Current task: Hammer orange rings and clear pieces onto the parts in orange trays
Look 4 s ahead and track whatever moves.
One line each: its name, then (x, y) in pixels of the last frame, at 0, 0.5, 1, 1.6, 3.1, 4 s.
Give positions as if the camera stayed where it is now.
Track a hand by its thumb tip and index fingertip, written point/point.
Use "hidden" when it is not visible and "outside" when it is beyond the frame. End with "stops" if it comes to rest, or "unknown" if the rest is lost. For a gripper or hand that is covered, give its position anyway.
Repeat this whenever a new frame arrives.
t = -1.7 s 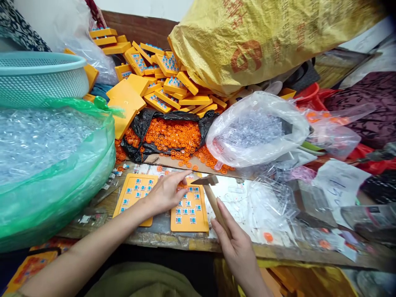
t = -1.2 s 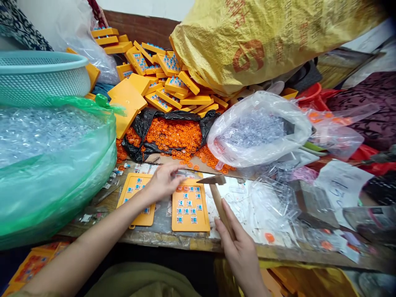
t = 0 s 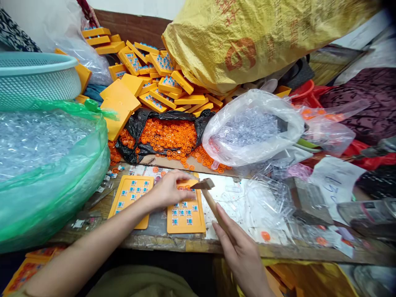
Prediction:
hammer with wooden handle: (213, 206) (218, 202) (220, 205) (212, 222) (212, 208) (229, 206)
left hand: (191, 187)/(191, 180) (186, 168)/(189, 170) (183, 173)/(190, 166) (184, 205)/(190, 179) (187, 191)/(188, 168) (192, 180)/(200, 176)
right hand: (217, 225)/(214, 204) (218, 217)/(221, 199) (219, 223)/(221, 204) (220, 248)/(216, 223) (216, 226)/(213, 204) (226, 223)/(230, 206)

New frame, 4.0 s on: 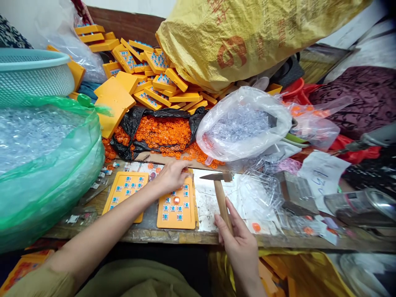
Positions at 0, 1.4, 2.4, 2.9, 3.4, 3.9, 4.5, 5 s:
hammer with wooden handle: (221, 199) (213, 208) (212, 213) (209, 210) (206, 223) (204, 225) (201, 228) (208, 226)
left hand: (186, 175)/(193, 171) (154, 169)/(157, 169) (186, 192)/(192, 171) (186, 194)/(189, 172) (163, 168)/(165, 171) (177, 206)/(184, 196) (176, 209)/(183, 195) (176, 209)/(185, 190)
right hand: (217, 214)/(222, 199) (213, 227)/(214, 209) (217, 234)/(214, 213) (214, 233)/(210, 210) (209, 242)/(209, 219) unknown

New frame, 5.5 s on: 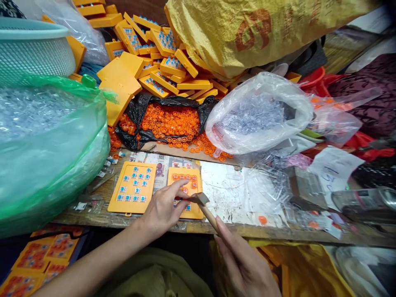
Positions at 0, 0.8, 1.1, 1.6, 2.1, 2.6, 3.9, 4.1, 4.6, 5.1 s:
hammer with wooden handle: (211, 219) (209, 242) (213, 242) (208, 225) (204, 224) (213, 211) (211, 218) (232, 203) (232, 199) (198, 235)
left hand: (186, 200)/(190, 182) (188, 152)/(191, 153) (184, 162)/(189, 158) (181, 199)/(186, 179) (181, 201)/(183, 180) (171, 147)/(174, 148) (174, 185)/(177, 173) (190, 157)/(195, 156) (189, 162)/(195, 160) (172, 210)/(177, 189)
right hand: (224, 244)/(220, 220) (216, 257)/(212, 234) (220, 256)/(220, 234) (217, 242)/(215, 220) (215, 243)/(210, 217) (209, 225)/(217, 202) (214, 233)/(213, 212) (225, 214)/(234, 198) (225, 213)/(233, 196) (212, 253)/(209, 227)

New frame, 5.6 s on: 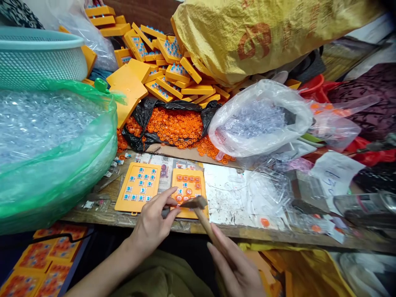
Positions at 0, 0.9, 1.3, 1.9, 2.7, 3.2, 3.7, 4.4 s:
hammer with wooden handle: (206, 224) (227, 177) stops
orange plastic tray: (189, 193) (193, 194) (199, 197) (200, 205) (200, 201) (192, 191) stops
left hand: (176, 207)/(177, 188) (189, 192)/(176, 173) (197, 191)/(190, 181) (187, 191)/(188, 181) (190, 196)/(190, 186) (176, 179)/(180, 176) (176, 179)/(178, 174) (192, 194)/(181, 176)
right hand: (215, 247)/(211, 222) (214, 196)/(206, 183) (233, 192)/(226, 185) (204, 198)/(197, 196) (199, 196)/(210, 178) (227, 128)/(228, 119) (245, 118)/(242, 113) (203, 196)/(205, 192)

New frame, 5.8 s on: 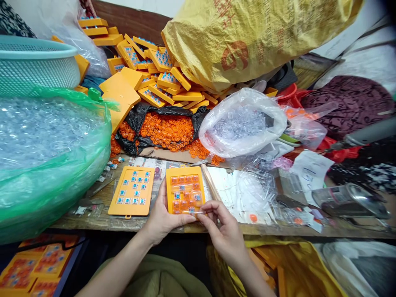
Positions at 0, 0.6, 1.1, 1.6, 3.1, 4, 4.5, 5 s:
orange plastic tray: (186, 192) (181, 193) (164, 206) hidden (166, 203) (126, 190) (130, 190) (131, 189)
orange plastic tray: (132, 191) (132, 191) (132, 191) (132, 191) (132, 191) (198, 182) (184, 198) (184, 198)
right hand: (200, 213)/(201, 210) (192, 211)/(197, 193) (46, 137)/(18, 136) (59, 140)/(16, 129) (175, 203)/(194, 170) (212, 174)/(214, 164) (161, 172)/(165, 175) (217, 189)/(216, 187)

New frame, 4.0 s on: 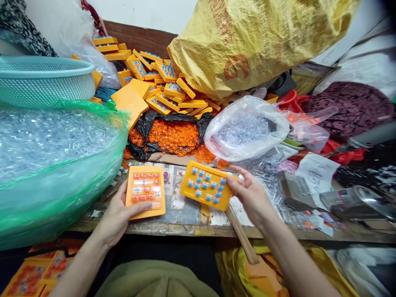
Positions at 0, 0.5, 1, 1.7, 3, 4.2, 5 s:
hammer with wooden handle: (233, 219) (233, 219) (233, 219) (233, 190) (219, 200) (218, 195) (232, 195)
orange plastic tray: (207, 186) (193, 201) stops
left hand: (156, 201)/(144, 177) (151, 181)/(151, 174) (170, 153)/(168, 149) (176, 163)/(177, 158) (183, 178)/(183, 167) (190, 185)/(195, 182) (188, 165)/(191, 168)
right hand: (222, 177)/(222, 168) (171, 176)/(175, 179) (226, 193)/(225, 191) (225, 208)/(224, 199) (215, 219)/(211, 199) (221, 221)/(215, 199) (224, 217)/(228, 200)

